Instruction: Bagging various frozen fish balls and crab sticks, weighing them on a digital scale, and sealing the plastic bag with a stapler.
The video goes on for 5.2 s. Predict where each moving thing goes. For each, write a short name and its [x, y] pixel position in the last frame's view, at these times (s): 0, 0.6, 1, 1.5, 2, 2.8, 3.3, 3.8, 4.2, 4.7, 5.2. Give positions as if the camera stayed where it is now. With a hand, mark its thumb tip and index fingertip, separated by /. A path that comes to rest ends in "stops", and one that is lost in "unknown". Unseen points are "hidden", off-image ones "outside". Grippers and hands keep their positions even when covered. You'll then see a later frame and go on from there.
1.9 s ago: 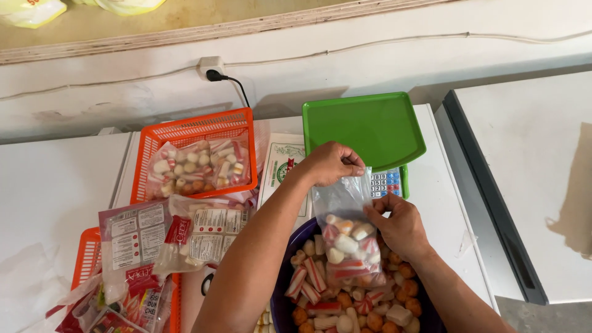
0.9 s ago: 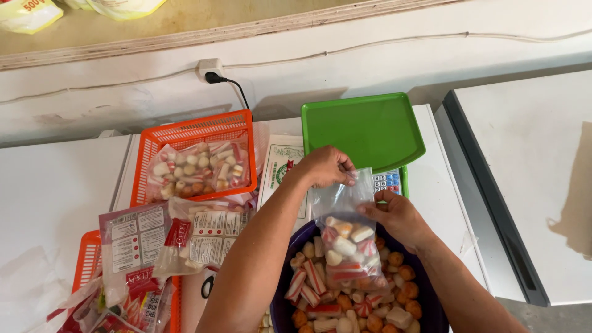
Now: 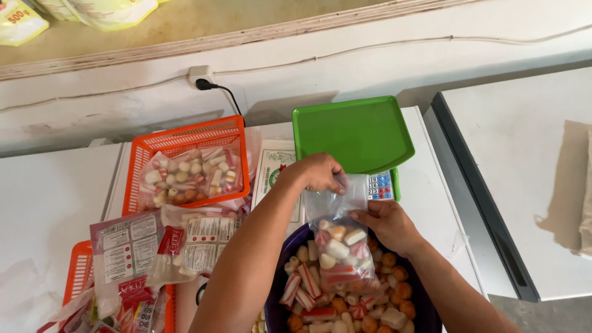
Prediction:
left hand: [354, 188]/[355, 177] [342, 187]/[344, 179] [338, 189]/[342, 180] [340, 186]/[344, 179] [337, 182]/[344, 184] [350, 191]/[347, 177] [343, 194]/[344, 180] stops
right hand: [356, 214]/[354, 211] [358, 216]/[355, 219] [356, 215]/[357, 196] [363, 215]/[354, 201] [369, 212]/[355, 206] [369, 212]/[356, 211] [367, 212]/[353, 207] [370, 196]/[364, 191] [362, 220]/[368, 216] [355, 209]/[355, 210] [354, 214]/[356, 214]

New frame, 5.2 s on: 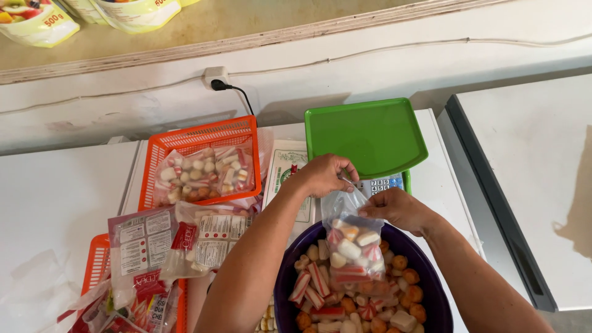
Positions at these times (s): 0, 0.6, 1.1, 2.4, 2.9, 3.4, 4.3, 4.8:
left hand: [351, 193]/[354, 183] [354, 213]/[333, 212] [347, 213]/[328, 218] [338, 214]/[332, 216] [347, 211]/[324, 206] [339, 213]/[330, 212] [348, 217]/[349, 213] [349, 218]/[336, 198]

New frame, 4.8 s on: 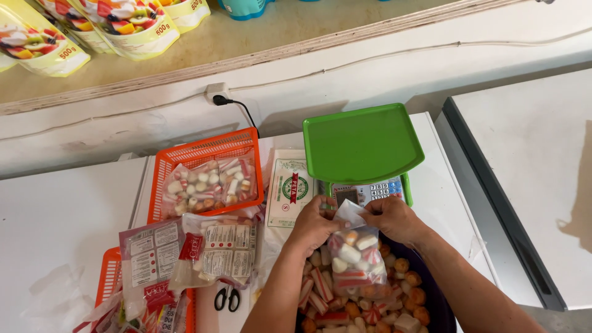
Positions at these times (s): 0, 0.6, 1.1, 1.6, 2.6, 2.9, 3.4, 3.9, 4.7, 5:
left hand: [349, 226]/[336, 207] [350, 226]/[343, 208] [343, 228]/[337, 213] [338, 231]/[330, 223] [322, 234]/[319, 233] [319, 231]/[318, 235] [326, 227]/[322, 228] [341, 224]/[332, 216] [344, 223]/[340, 221] [342, 222]/[338, 220]
right hand: [363, 219]/[362, 223] [356, 225]/[358, 217] [357, 233]/[350, 223] [357, 221]/[357, 226] [355, 217]/[358, 223] [354, 217]/[356, 222] [350, 220]/[356, 225] [352, 221]/[356, 224] [358, 209]/[357, 213] [367, 225]/[366, 226]

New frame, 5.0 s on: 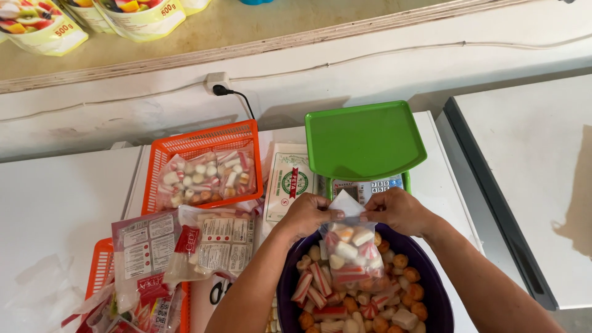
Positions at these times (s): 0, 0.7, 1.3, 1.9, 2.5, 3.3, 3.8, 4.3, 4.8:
left hand: [342, 216]/[338, 213] [349, 202]/[343, 198] [342, 209]/[339, 201] [343, 201]/[341, 192] [344, 201]/[341, 193] [342, 208]/[344, 199] stops
right hand: [368, 219]/[366, 219] [353, 215]/[353, 218] [354, 214]/[355, 216] [352, 199]/[347, 193] [354, 198]/[348, 198] [356, 203]/[351, 203] [357, 205]/[352, 210] stops

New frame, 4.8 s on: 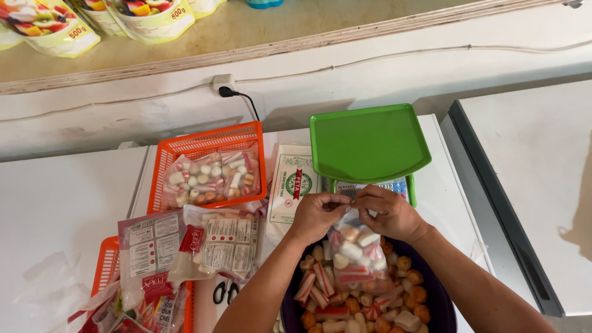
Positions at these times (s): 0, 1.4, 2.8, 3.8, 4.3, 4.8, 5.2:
left hand: [348, 211]/[349, 202] [348, 213]/[349, 205] [346, 217]/[348, 209] [339, 215]/[343, 211] [346, 219]/[349, 213] [343, 219]/[347, 213] [344, 221]/[340, 219]
right hand: [359, 205]/[359, 213] [358, 213]/[355, 201] [362, 213]/[367, 220] [365, 217]/[366, 219] [367, 222]/[366, 224] [367, 221]/[365, 216] [365, 220]/[368, 223]

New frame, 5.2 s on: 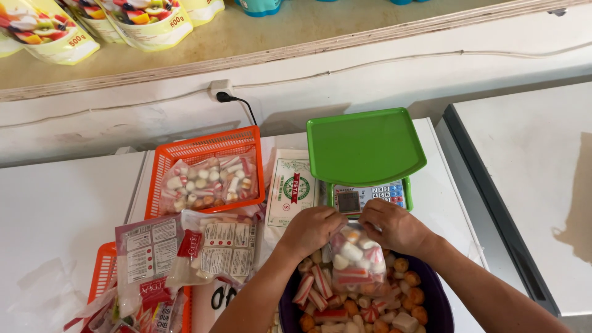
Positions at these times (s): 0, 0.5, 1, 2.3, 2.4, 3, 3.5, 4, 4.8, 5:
left hand: [343, 225]/[338, 222] [337, 225]/[336, 221] [349, 243]/[340, 209] [355, 239]/[349, 214] [351, 233]/[353, 227] [350, 226]/[351, 221] [353, 231]/[355, 228] [355, 228]/[357, 225] [350, 228]/[350, 225] [333, 223]/[333, 220]
right hand: [363, 223]/[367, 226] [365, 223]/[366, 221] [371, 221]/[368, 220] [370, 231]/[367, 229] [370, 229]/[367, 227] [375, 222]/[374, 222] [374, 226]/[371, 225] [378, 222]/[373, 219] [375, 219]/[366, 210] [387, 218]/[384, 211]

